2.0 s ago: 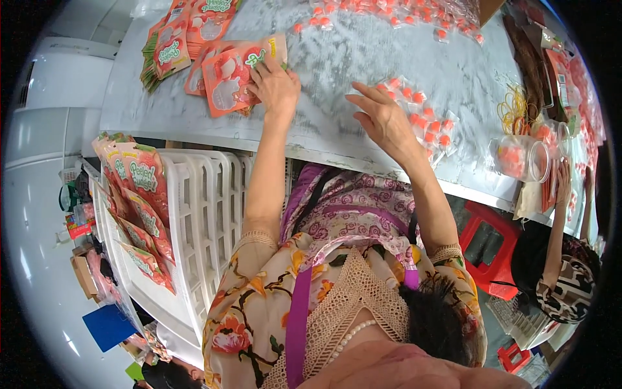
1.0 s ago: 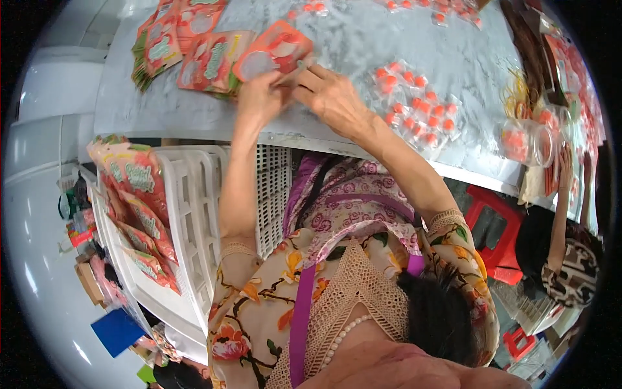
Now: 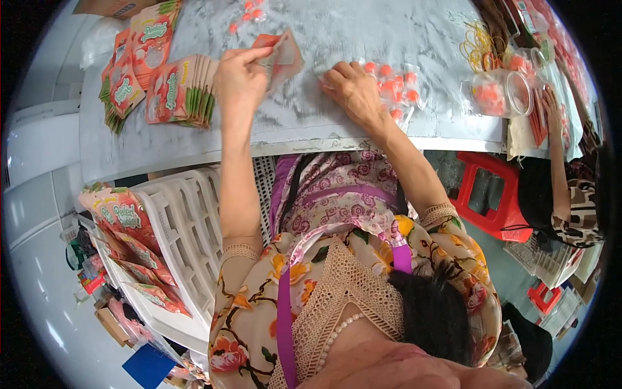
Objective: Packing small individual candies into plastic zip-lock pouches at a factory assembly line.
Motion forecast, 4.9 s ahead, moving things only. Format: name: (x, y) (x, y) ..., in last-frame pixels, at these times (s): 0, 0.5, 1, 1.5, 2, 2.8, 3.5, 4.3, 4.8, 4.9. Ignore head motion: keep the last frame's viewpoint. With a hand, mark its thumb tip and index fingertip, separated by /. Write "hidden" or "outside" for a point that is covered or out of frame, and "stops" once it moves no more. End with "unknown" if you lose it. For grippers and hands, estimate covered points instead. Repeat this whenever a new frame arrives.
red Peeled Fudge zip pouch: (276, 58) (281, 67) (277, 70) (293, 68) (276, 69) (321, 59) (338, 48) (294, 48) (299, 57) (306, 56)
handful of wrapped red candies: (348, 78) (335, 39) (311, 47) (325, 48) hidden hidden hidden hidden hidden hidden
handful of wrapped red candies: (397, 89) (397, 89) (397, 89) (397, 89) (397, 89) (427, 61) (369, 27) hidden hidden hidden
few wrapped red candies: hidden hidden hidden hidden hidden (382, 61) (382, 63) (382, 64) (372, 47) (385, 18)
left hand: (256, 66)/(264, 48) (303, 57)/(309, 44) (299, 49)/(309, 42) (311, 46)/(316, 29) (271, 15)/(273, 12) (309, 42)/(309, 28) (323, 41)/(328, 25) (272, 23)/(276, 5) (280, 40)/(291, 22) (287, 39)/(298, 22)
right hand: (327, 85)/(331, 78) (339, 10)/(341, 10) (322, 37)/(322, 34) (341, 27)/(335, 0) (386, 96)/(402, 64) (417, 47)/(422, 37) outside (350, 70)/(364, 40) (359, 39)/(361, 37) (375, 6)/(370, 7)

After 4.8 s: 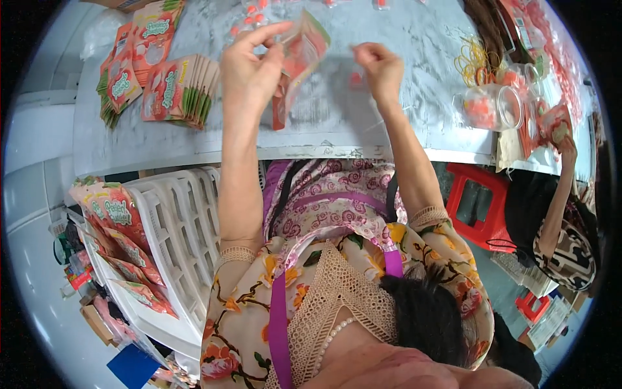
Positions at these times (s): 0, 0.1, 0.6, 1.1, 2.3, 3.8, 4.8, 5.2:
red Peeled Fudge zip pouch: (296, 63) (303, 63) (306, 59) (289, 60) (296, 68) (299, 102) (294, 101) (287, 96)
few wrapped red candies: (367, 56) (383, 29) (315, 47) hidden hidden hidden hidden hidden
wrapped red candy: (356, 80) (356, 80) (365, 68) (375, 56) hidden hidden hidden hidden
left hand: (280, 46)/(292, 29) (286, 46)/(298, 29) (286, 45)/(297, 27) (263, 46)/(272, 23) (261, 63)/(268, 64) (294, 89)/(293, 79) (269, 91)/(268, 82) (275, 90)/(280, 80)
right hand: (356, 48)/(358, 47) (374, 17)/(369, 18) outside (366, 57)/(367, 49) (342, 49)/(342, 50) (318, 83)/(332, 71) (333, 79)/(343, 61) (296, 89)/(311, 70)

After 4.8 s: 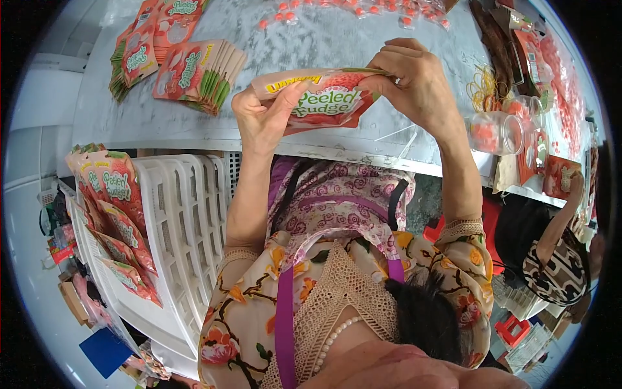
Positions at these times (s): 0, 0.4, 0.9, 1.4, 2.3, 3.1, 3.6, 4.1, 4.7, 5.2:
red Peeled Fudge zip pouch: (321, 99) (319, 92) (262, 124) (118, 303) (134, 289) stops
bunch of wrapped red candies: hidden hidden hidden hidden hidden (372, 1) (384, 19) (377, 66) (372, 74) (401, 89)
left hand: (300, 85)/(300, 76) (308, 85)/(314, 76) (236, 127)/(239, 117) (90, 315)/(93, 311) (171, 202)/(150, 184) (335, 42)/(336, 21) (357, 21)/(367, 11) (333, 75)/(339, 61) (333, 72)/(346, 52) (362, 99)/(369, 82)
right hand: (363, 85)/(374, 70) (329, 88)/(345, 72) (310, 105)/(323, 78) (281, 144)/(255, 108) (369, 81)/(366, 76) (421, 7)/(420, 1) (401, 27)/(400, 16) (409, 61)/(398, 55) (369, 85)/(370, 76) (422, 82)/(411, 74)

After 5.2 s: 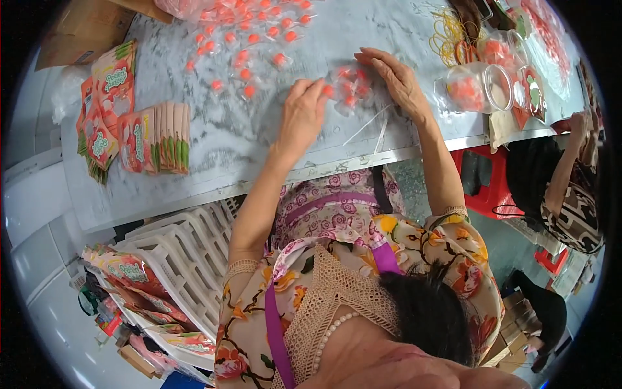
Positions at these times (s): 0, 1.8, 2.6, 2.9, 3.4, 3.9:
bunch of wrapped red candies: (243, 74) (272, 95) (279, 97) (283, 98) (332, 111) (332, 111)
left hand: (320, 100)/(320, 80) (248, 115)/(247, 95) (272, 125)/(256, 95) (280, 111)/(259, 71) (301, 60)/(293, 37) (254, 66)/(259, 50)
right hand: (377, 60)/(364, 52) (293, 63)/(272, 62) (300, 77)/(287, 75) (286, 76)/(270, 63) (327, 22)/(319, 10) (306, 40)/(291, 32)

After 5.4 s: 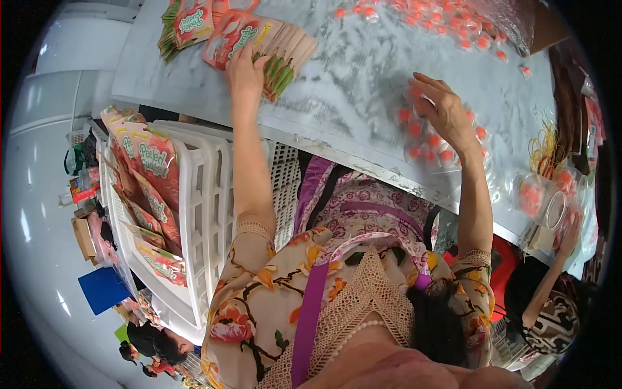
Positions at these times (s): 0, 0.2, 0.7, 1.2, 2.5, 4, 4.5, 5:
red Peeled Fudge zip pouch: (238, 41) (237, 39) (244, 36) (319, 33) (400, 61) (401, 68) (404, 81) (410, 56)
bunch of wrapped red candies: (418, 134) (418, 134) (418, 134) (418, 134) (435, 120) (418, 79) hidden hidden
left hand: (264, 56)/(251, 42) (258, 54)/(254, 46) (263, 57)/(256, 59) (308, 60)/(304, 55) (396, 67)/(401, 57) (418, 70)/(426, 66) (432, 77)/(427, 79) (416, 28)/(416, 14)
right hand: (424, 99)/(414, 79) (410, 96)/(399, 78) (331, 84)/(315, 67) (340, 78)/(334, 68) (444, 93)/(443, 97) (447, 80)/(457, 65) (437, 71)/(457, 48) (428, 143)/(460, 111)

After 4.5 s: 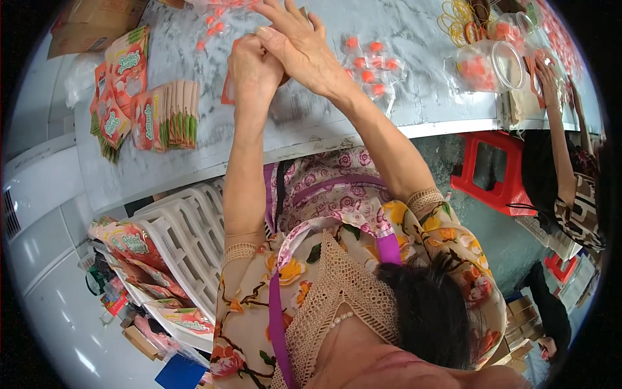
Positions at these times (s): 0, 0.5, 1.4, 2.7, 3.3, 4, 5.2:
red Peeled Fudge zip pouch: (255, 66) (241, 44) (309, 44) (307, 39) (238, 45) (278, 43) (295, 43)
bunch of wrapped red candies: (371, 67) (359, 66) (394, 18) (315, 27) hidden hidden hidden
left hand: (278, 42)/(279, 46) (222, 23)/(221, 10) (295, 32)/(299, 19) (300, 24)/(306, 12) (198, 19)/(201, 0) (247, 23)/outside (263, 36)/(263, 35)
right hand: (261, 38)/(267, 4) (332, 94)/(339, 45) (418, 3)/outside outside (334, 24)/(330, 16) (261, 13)/outside (333, 28)/(335, 27)

